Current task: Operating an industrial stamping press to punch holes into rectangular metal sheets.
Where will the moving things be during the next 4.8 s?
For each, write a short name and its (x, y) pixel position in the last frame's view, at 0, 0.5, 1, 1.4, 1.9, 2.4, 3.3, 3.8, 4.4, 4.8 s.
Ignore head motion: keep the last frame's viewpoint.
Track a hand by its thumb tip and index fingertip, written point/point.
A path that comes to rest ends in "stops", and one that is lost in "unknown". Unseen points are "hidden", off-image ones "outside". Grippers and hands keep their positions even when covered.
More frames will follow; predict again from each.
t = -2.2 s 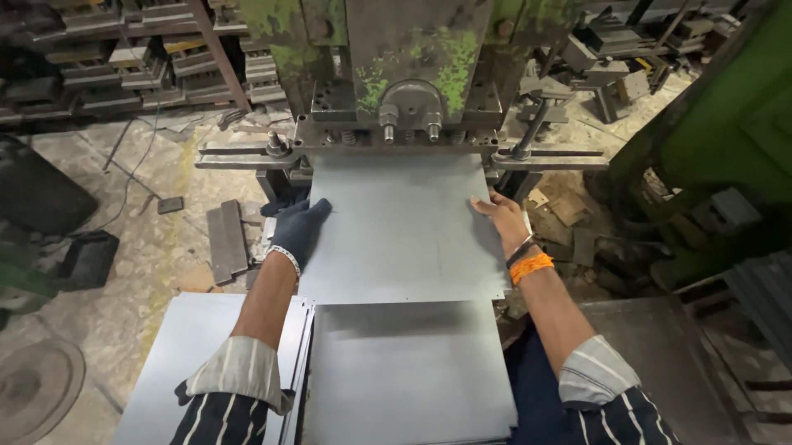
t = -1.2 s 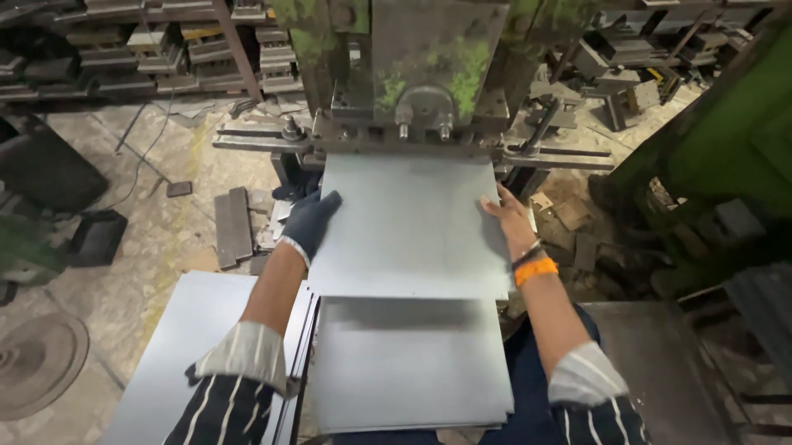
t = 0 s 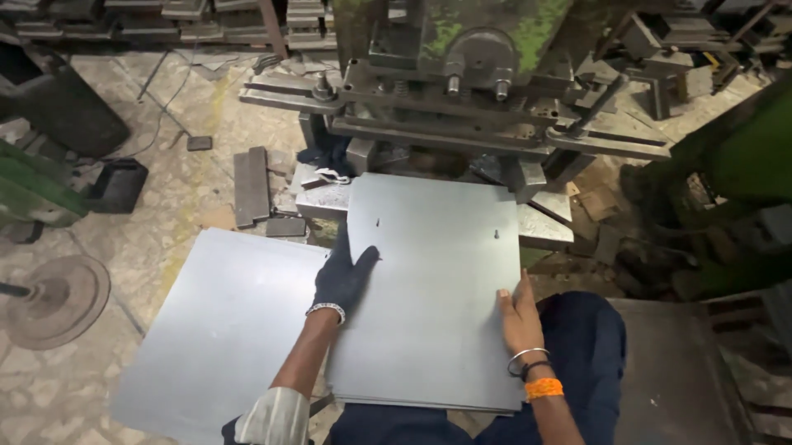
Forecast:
notched metal sheet: (229, 331) (179, 326) (160, 322) (204, 323) (195, 288) (410, 238) (442, 178) (444, 173) (441, 173) (434, 179)
left hand: (377, 242)/(345, 217) (289, 258)/(294, 261) (178, 281)/(119, 283) (149, 303)/(121, 320) (113, 287)/(125, 294) (334, 242)/(315, 212) (376, 150)/(363, 155) (382, 149)/(365, 146) (380, 145)/(362, 144) (372, 149)/(357, 146)
right hand: (504, 288)/(524, 268) (315, 283)/(328, 249) (271, 320)/(295, 300) (265, 326)/(290, 310) (296, 293)/(293, 286) (499, 242)/(498, 229) (514, 160)/(514, 158) (512, 158)/(513, 155) stops

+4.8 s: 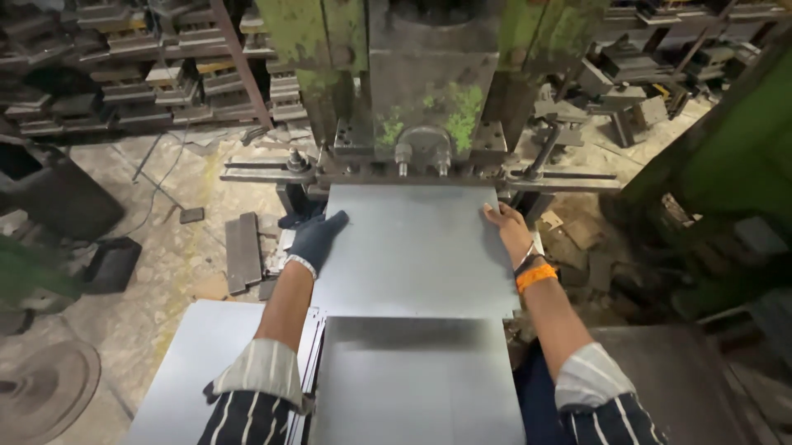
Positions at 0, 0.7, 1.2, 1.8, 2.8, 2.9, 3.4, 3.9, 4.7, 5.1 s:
notched metal sheet: (413, 242) (411, 342) (414, 342) (412, 345) (418, 339) stops
notched metal sheet: (204, 368) (204, 368) (204, 368) (204, 368) (173, 420) (171, 420) (192, 413) (143, 422) (169, 397) (172, 386)
left hand: (353, 220)/(339, 217) (330, 341)/(314, 311) (345, 312)/(325, 289) (339, 305)/(322, 284) (232, 334)/(218, 319) (226, 338)/(202, 322) (183, 356)/(149, 374) (96, 363)/(91, 331) (162, 367)/(102, 376) (107, 359)/(94, 384)
right hand: (485, 209)/(486, 205) (490, 329)/(499, 303) (485, 313)/(499, 294) (477, 314)/(498, 290) (256, 369)/(260, 339) (253, 372)/(258, 343) (251, 379)/(267, 352) (236, 379)/(232, 367) (245, 434)/(247, 394) (246, 422)/(257, 388)

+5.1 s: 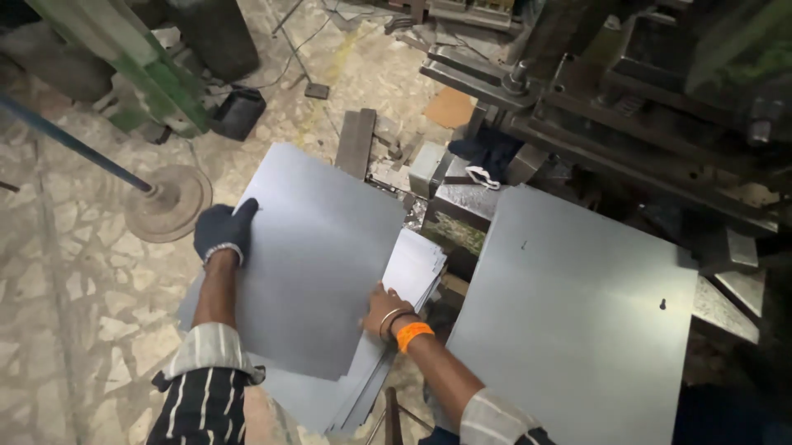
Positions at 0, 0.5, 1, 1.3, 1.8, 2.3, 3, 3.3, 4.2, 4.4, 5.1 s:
notched metal sheet: (316, 262) (387, 251) (665, 320) (688, 283) (662, 254) (692, 231) (705, 236) (701, 235) (682, 233) (685, 236) (684, 356)
left hand: (257, 206)/(238, 223) (296, 195)/(282, 188) (531, 267)/(515, 225) (557, 217)/(533, 191) (544, 202)/(533, 188) (592, 172)/(558, 162) (596, 174)/(572, 161) (596, 171)/(575, 161) (597, 166)/(569, 161) (609, 173)/(570, 165) (539, 286)/(512, 252)
right hand: (363, 320)/(375, 291) (467, 260)/(483, 238) (714, 326)/(722, 304) (745, 285)/(752, 269) (716, 247)/(718, 240) (743, 223)/(745, 217) (750, 226)/(751, 223) (743, 228)/(742, 225) (730, 220)/(732, 220) (731, 219)/(735, 218) (720, 350)/(728, 318)

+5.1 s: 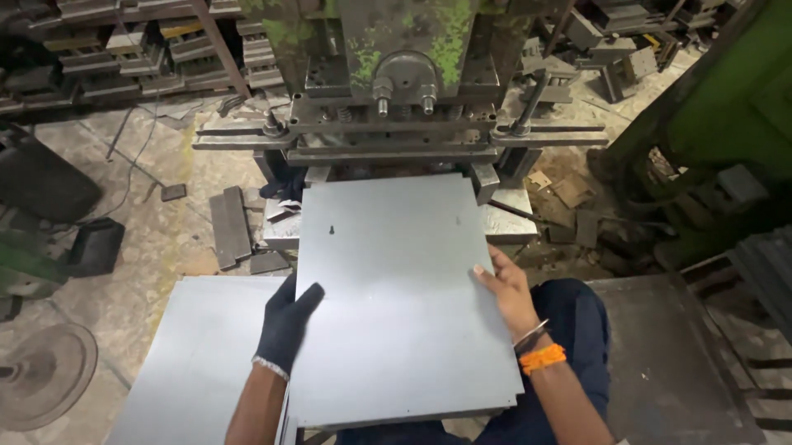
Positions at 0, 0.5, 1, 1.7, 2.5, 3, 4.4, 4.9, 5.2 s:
notched metal sheet: (400, 290) (412, 301) (412, 305) (410, 308) hidden hidden hidden hidden hidden
stack of punched metal sheets: hidden hidden hidden hidden (412, 312) (435, 319) (436, 312) (493, 348) (602, 353)
left hand: (322, 289)/(306, 272) (360, 269)/(319, 249) (364, 271)/(320, 244) (361, 283)/(321, 245) (361, 290)/(326, 249) (391, 283)/(362, 243) (359, 265)/(346, 274) (437, 291)/(408, 309) (519, 289)/(484, 293)
right hand: (477, 271)/(478, 245) (482, 277)/(495, 265) (481, 283)/(492, 260) (469, 298)/(493, 272) (472, 310)/(496, 285) (508, 282)/(516, 282) (492, 250)/(496, 249) (545, 277)/(547, 270) (660, 275)/(656, 279)

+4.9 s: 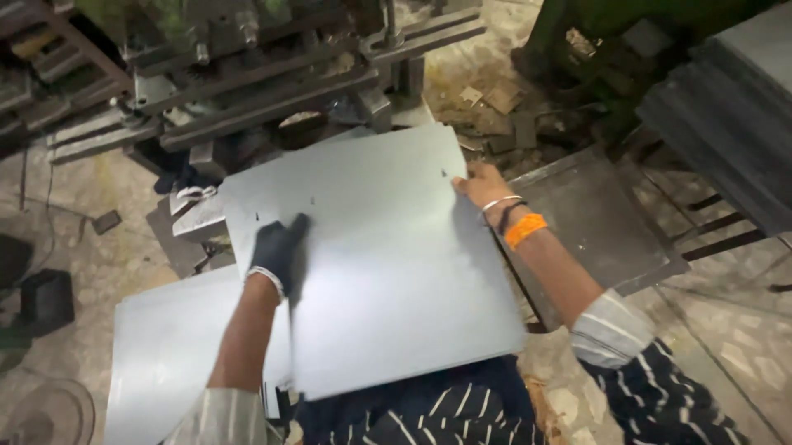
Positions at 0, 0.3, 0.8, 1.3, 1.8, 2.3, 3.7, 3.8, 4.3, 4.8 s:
stack of punched metal sheets: (390, 260) (502, 230) (581, 225) (596, 225) (583, 223) (590, 227) (559, 237) stops
stack of punched metal sheets: hidden (289, 247) (289, 247) (289, 247) (289, 247) (289, 247) (342, 268) stops
left hand: (320, 222)/(307, 250) (414, 196)/(393, 213) (524, 217)/(487, 216) (538, 238)/(507, 233) (580, 271)/(561, 288) (548, 257)/(537, 261) (250, 261)/(223, 249) (248, 272)/(226, 260) (269, 300)/(237, 289) (259, 302)/(236, 296)
right hand: (455, 180)/(458, 173) (555, 142)/(556, 148) (609, 183)/(631, 172) (583, 227)/(602, 199) (602, 227)/(619, 199) (602, 222)/(617, 196) (381, 223)/(390, 185) (388, 226)/(402, 196) (394, 260)/(416, 228) (361, 280)/(391, 242)

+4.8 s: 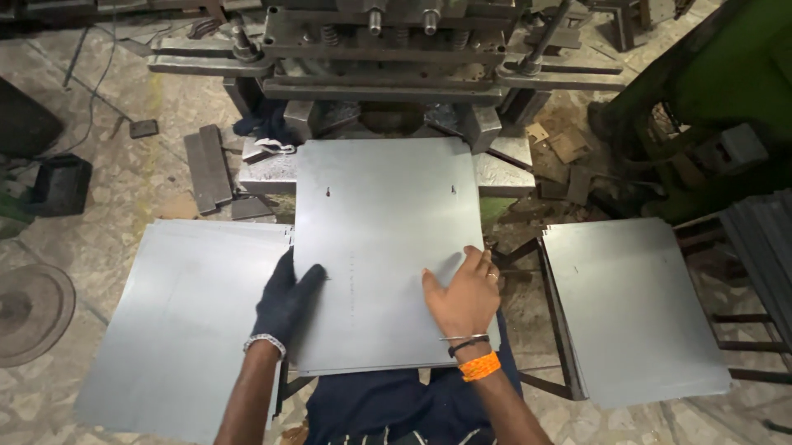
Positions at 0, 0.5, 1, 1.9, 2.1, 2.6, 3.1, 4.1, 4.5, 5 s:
stack of punched metal sheets: (390, 250) (365, 248) (361, 246) (379, 248) (385, 232) (380, 197) (443, 240) (656, 295) (650, 289) (640, 281)
left hand: (326, 263)/(297, 247) (302, 275)/(282, 288) (284, 254)/(283, 291) (320, 218)/(305, 212) (316, 203)/(303, 204) (313, 168)/(298, 168) (386, 184)/(364, 188) (597, 301)/(552, 287) (575, 305)/(552, 300) (417, 190)/(417, 170)
right hand: (426, 277)/(466, 250) (407, 281)/(445, 257) (451, 224)/(467, 218) (462, 205)/(475, 203) (456, 194)/(463, 194) (460, 165)/(469, 167) (513, 188)/(522, 202) (660, 260)/(704, 266) (633, 282)/(674, 271) (487, 215)/(481, 210)

